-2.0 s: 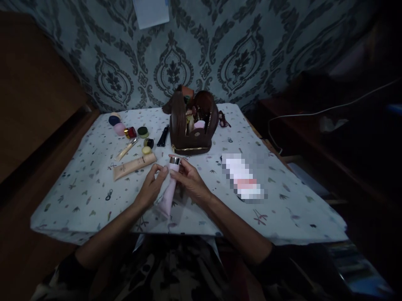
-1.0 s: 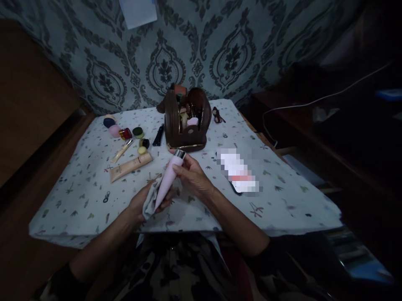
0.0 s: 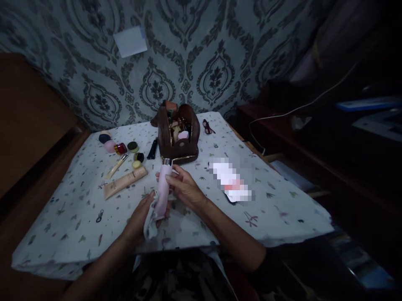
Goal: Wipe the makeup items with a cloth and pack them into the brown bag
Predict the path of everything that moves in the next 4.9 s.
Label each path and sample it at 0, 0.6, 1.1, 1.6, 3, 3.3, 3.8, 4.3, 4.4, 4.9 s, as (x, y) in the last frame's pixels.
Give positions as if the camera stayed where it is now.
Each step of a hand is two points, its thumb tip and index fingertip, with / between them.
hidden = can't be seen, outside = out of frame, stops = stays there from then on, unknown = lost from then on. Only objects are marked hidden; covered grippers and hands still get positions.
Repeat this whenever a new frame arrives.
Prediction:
pink cosmetic tube with silver cap: (163, 191) (169, 197) (173, 174) (170, 198) (172, 173) (178, 180) (172, 181) (181, 206) (178, 203) (170, 201)
white wiping cloth: (151, 219) (143, 172) (182, 200) (162, 161) (182, 204) (181, 207) (182, 205) (176, 196) (169, 187) (165, 181)
left hand: (158, 191)/(165, 199) (156, 167)/(151, 160) (174, 202)/(183, 183) (161, 163)/(163, 152) (177, 203)/(181, 181) (174, 209)/(177, 185) (169, 218)/(189, 201) (171, 190)/(181, 176) (166, 179)/(170, 165) (160, 170)/(163, 161)
right hand: (164, 177)/(164, 169) (164, 175)/(163, 173) (175, 168)/(173, 169) (167, 174)/(165, 176) (173, 166)/(172, 174) (180, 163)/(178, 169) (172, 171)/(166, 172) unknown

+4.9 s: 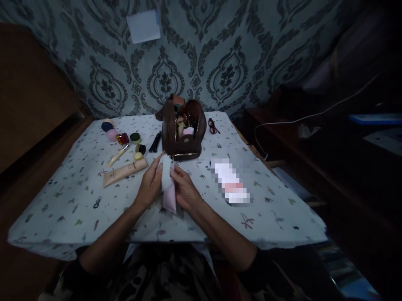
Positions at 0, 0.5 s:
pink cosmetic tube with silver cap: (170, 194) (187, 167)
white wiping cloth: (166, 174) (179, 202)
left hand: (163, 163)/(165, 154) (185, 193)/(183, 194)
right hand: (167, 169)/(167, 165) (188, 157)/(182, 157)

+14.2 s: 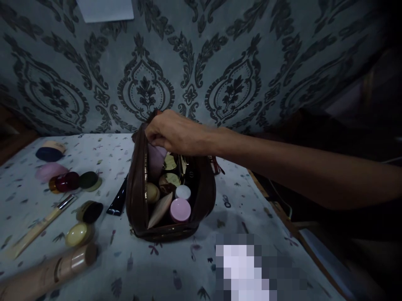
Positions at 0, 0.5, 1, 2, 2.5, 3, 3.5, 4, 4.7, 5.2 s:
white wiping cloth: hidden hidden outside (84, 173) outside outside outside outside outside outside
black cosmetic tube with silver cap: (119, 198) (119, 198) (119, 198) (109, 246) (103, 277) outside (93, 291) (79, 293) (107, 255) (125, 272)
right hand: (156, 141)/(158, 147) (160, 141)/(156, 144) (151, 169)/(141, 178) unknown

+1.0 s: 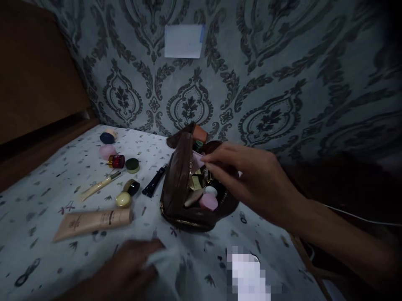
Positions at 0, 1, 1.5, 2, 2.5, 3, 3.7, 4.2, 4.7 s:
white wiping cloth: (168, 269) (144, 158) (130, 243) (121, 232) (98, 216) (88, 245) (120, 268) (128, 269) (132, 267)
black cosmetic tube with silver cap: (155, 181) (144, 216) (137, 236) (131, 258) (130, 242) (123, 239) (144, 221) (154, 238) (134, 265)
left hand: (162, 269)/(169, 268) (148, 166)/(145, 163) (129, 245)/(140, 224) (123, 235)/(129, 205) (97, 204)/(112, 221) (86, 240)/(124, 219) (130, 273)/(140, 254) (134, 269)/(133, 278) (134, 289)/(143, 270)
right hand: (210, 165)/(201, 169) outside (118, 272)/(125, 248) (111, 285)/(111, 282) (109, 283)/(113, 288) (105, 285)/(113, 272) (106, 285)/(129, 240) (149, 266)/(154, 239) (118, 297)/(138, 262)

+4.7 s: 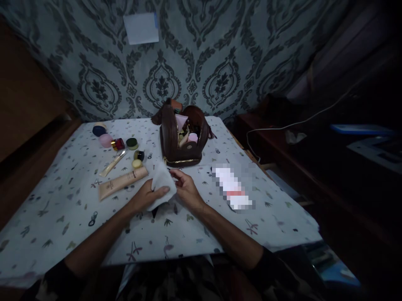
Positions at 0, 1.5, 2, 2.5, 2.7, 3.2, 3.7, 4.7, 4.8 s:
white wiping cloth: (163, 184) (157, 182) (140, 169) (135, 170) (136, 171) (140, 176) (146, 183) (141, 188) (142, 189)
black cosmetic tube with silver cap: (162, 194) (170, 202) (158, 198) (154, 192) (155, 191) (155, 178) (155, 176) (150, 183) (150, 182)
left hand: (169, 187)/(169, 186) (164, 185)/(168, 177) (148, 164)/(150, 175) (142, 163)/(143, 168) (141, 166)/(136, 157) (144, 167)/(142, 161) (142, 162)/(154, 164) (139, 159)/(147, 167) (142, 161)/(149, 167)
right hand: (163, 187)/(166, 176) (165, 180)/(156, 186) (158, 191)/(152, 198) (158, 200)/(152, 195) (157, 198)/(156, 193) (158, 191)/(158, 181) (157, 192)/(156, 177) (157, 193)/(156, 190) (155, 196)/(156, 191)

